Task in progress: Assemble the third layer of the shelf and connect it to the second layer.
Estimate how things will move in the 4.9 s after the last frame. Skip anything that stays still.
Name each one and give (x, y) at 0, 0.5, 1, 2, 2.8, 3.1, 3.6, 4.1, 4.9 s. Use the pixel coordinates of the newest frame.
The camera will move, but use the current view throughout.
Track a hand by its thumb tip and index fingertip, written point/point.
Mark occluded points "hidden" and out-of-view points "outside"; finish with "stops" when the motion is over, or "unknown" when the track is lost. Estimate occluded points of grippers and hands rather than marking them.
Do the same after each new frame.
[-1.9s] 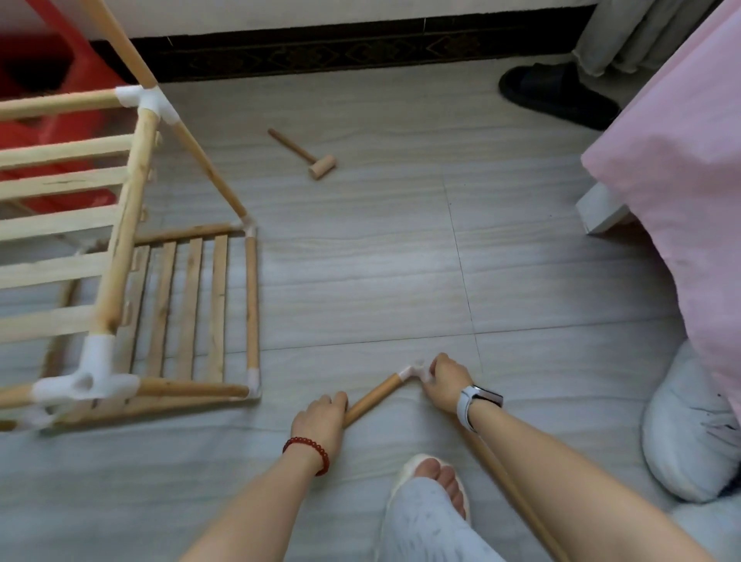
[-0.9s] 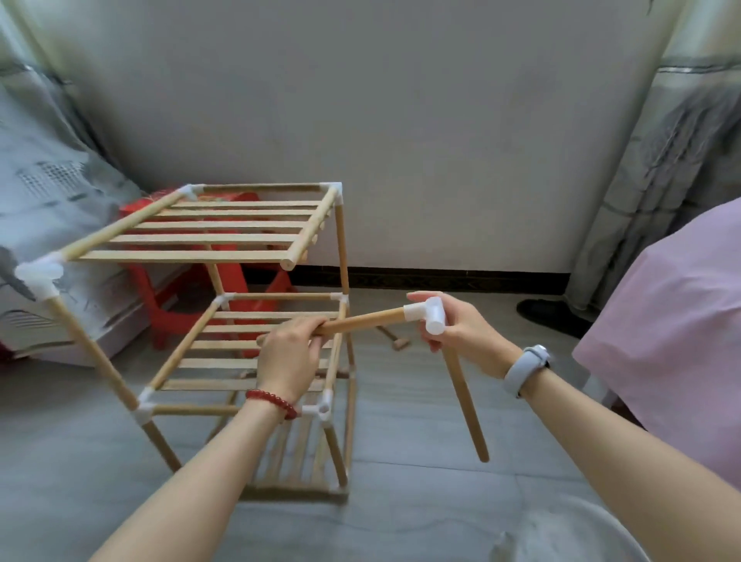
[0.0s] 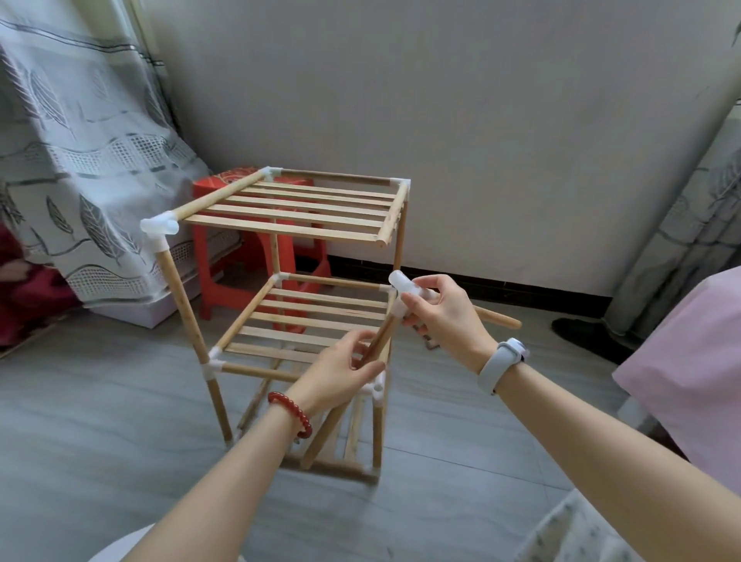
L-shaped wooden rods with white corner connector: (404, 291) (390, 268) (410, 260) (386, 256) (386, 269) (398, 275) (387, 269) (316, 303) (329, 322)
wooden slatted shelf: (307, 321) (307, 321) (307, 321) (307, 321) (307, 321) (307, 321) (307, 321) (321, 334) (327, 346)
left hand: (385, 359)/(384, 331) (368, 345)/(377, 336) (361, 320)/(373, 292) (302, 281)/(284, 231) (297, 299)/(291, 251) (316, 286)/(309, 251) (410, 262)/(372, 257) (328, 299)/(324, 292) (338, 311)/(328, 312)
right hand: (402, 291)/(411, 281) (431, 277)/(429, 255) (424, 279)/(417, 251) (376, 266)/(371, 259) (378, 290)/(374, 297) (387, 294)/(386, 301) (414, 255)/(395, 209) (335, 274)/(323, 267) (348, 299)/(331, 290)

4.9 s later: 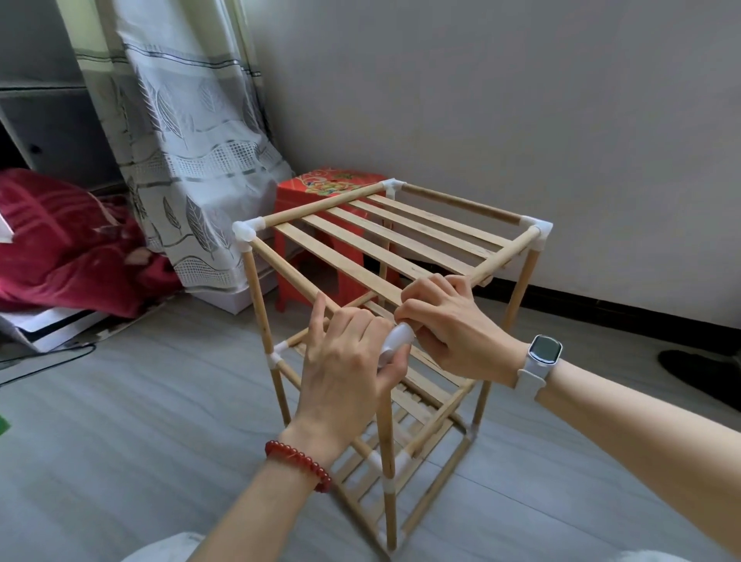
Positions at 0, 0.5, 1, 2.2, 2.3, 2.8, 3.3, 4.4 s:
L-shaped wooden rods with white corner connector: (389, 349) (374, 336) (255, 326) (203, 297) (206, 295) (258, 250) (202, 302) (262, 319)
wooden slatted shelf: (388, 362) (394, 359) (383, 366) (368, 338) (365, 336) (360, 343) (362, 345) (382, 342)
left hand: (399, 339)/(389, 337) (395, 331)/(382, 333) (388, 333)/(381, 262) (462, 284)/(459, 295) (456, 299)/(457, 302) (459, 307)/(453, 309) (461, 284)/(455, 285) (261, 281)/(273, 304)
right hand: (411, 322)/(394, 313) (440, 297)/(425, 286) (484, 239)/(458, 225) (499, 270)/(498, 287) (492, 265)/(494, 284) (489, 274)/(492, 299) (501, 261)/(507, 269) (294, 318)/(288, 311)

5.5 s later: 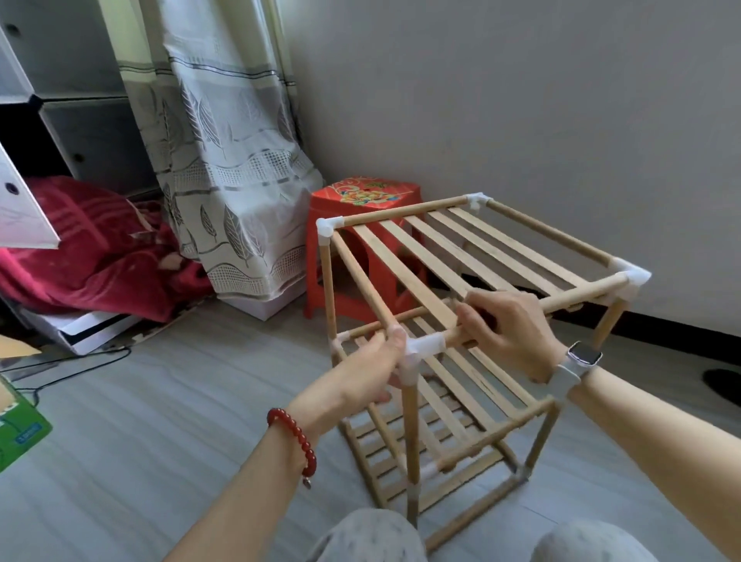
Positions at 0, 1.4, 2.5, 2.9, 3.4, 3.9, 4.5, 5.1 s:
L-shaped wooden rods with white corner connector: (415, 351) (678, 346) (694, 357) (698, 353) (701, 357) (729, 346) (728, 344) (718, 339)
wooden slatted shelf: (446, 362) (513, 342) (532, 350) (544, 349) (542, 360) (524, 349) (522, 353) (517, 345)
left hand: (404, 325)/(413, 337) (400, 278)/(408, 254) (722, 369)/(678, 355) (655, 332)/(652, 315) (425, 284)/(428, 249) (407, 269)/(416, 254) (403, 278)/(413, 248) (404, 243)/(415, 260)
right hand: (454, 300)/(459, 327) (434, 271)/(442, 277) (669, 285)/(657, 304) (693, 277)/(675, 273) (502, 301)/(503, 295) (509, 292)/(506, 292) (512, 290)/(511, 293) (503, 289)/(496, 282)

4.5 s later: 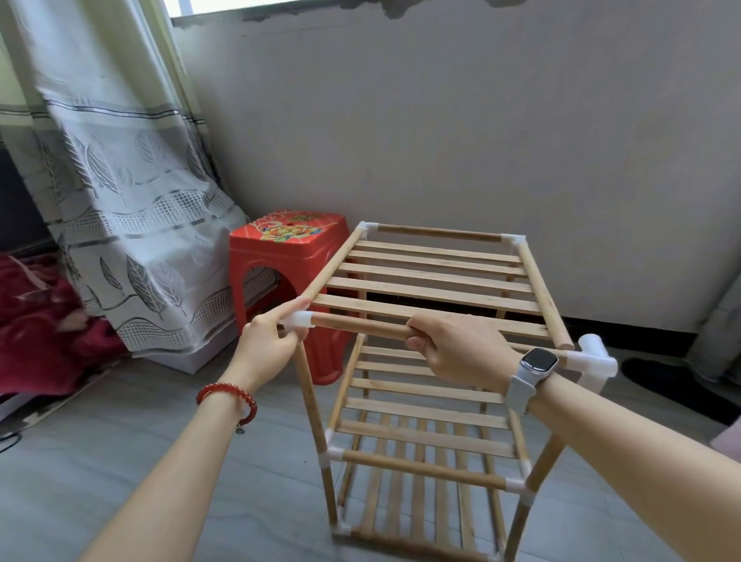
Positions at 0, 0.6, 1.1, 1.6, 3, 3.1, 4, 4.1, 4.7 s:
L-shaped wooden rods with white corner connector: (594, 365) (585, 363) (577, 364) (580, 368) (315, 408) (318, 414) (314, 402) (316, 403) (366, 371)
wooden slatted shelf: (426, 394) (422, 385) (422, 383) (430, 392) (412, 421) (416, 423) (424, 424) (421, 421) (413, 390)
left hand: (302, 329)/(311, 295) (302, 290)/(319, 305) (306, 292)/(316, 306) (512, 342)/(499, 336) (329, 366)/(334, 387) (328, 364)/(338, 390) (362, 378)/(353, 376) (374, 394)/(358, 383) (409, 360)/(391, 364)
right hand: (406, 331)/(408, 333) (396, 332)/(393, 323) (388, 332)/(380, 328) (539, 319)/(538, 335) (374, 397)/(361, 384) (375, 398)/(363, 387) (421, 380)/(418, 342) (488, 339)/(501, 305) (492, 303)/(508, 306)

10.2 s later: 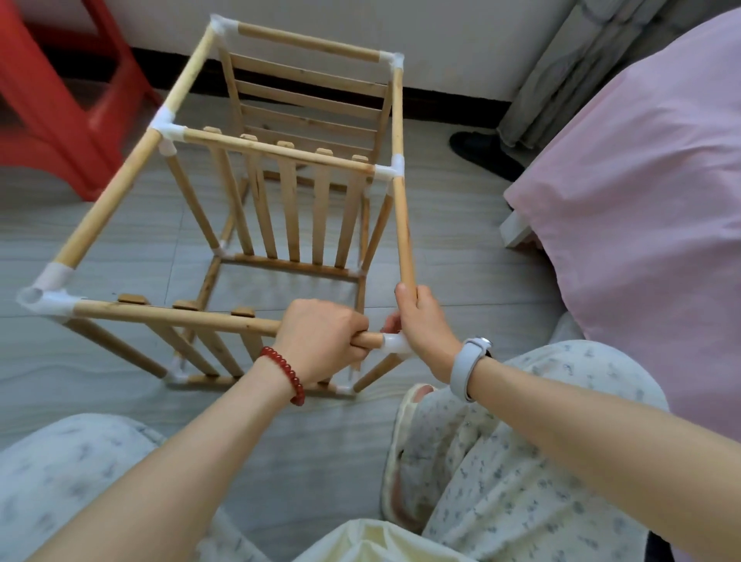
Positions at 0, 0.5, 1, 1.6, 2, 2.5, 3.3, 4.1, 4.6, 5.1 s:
L-shaped wooden rods with white corner connector: (406, 342) (385, 342) (373, 346) (365, 339) (352, 342) (362, 348) (372, 345) (269, 358) (229, 370) (176, 410)
wooden slatted shelf: (287, 209) (299, 217) (286, 210) (279, 207) (265, 203) (274, 205) (283, 215) (220, 197) (174, 216) (159, 233)
left hand: (372, 325)/(350, 333) (348, 336)/(332, 344) (375, 360)/(325, 351) (358, 348)/(326, 345) (340, 345)/(318, 346) (353, 338)/(327, 357) (369, 341)/(351, 361) (282, 332)/(198, 353) (250, 356)/(226, 355) (184, 404)/(146, 426)
right hand: (396, 281)/(392, 298) (387, 283)/(384, 303) (371, 286)/(369, 305) (353, 309)/(354, 281) (357, 322)/(346, 324) (352, 311)/(332, 290) (372, 285)/(357, 285) (324, 238)/(304, 223) (260, 198)/(248, 170) (259, 227)/(261, 188)

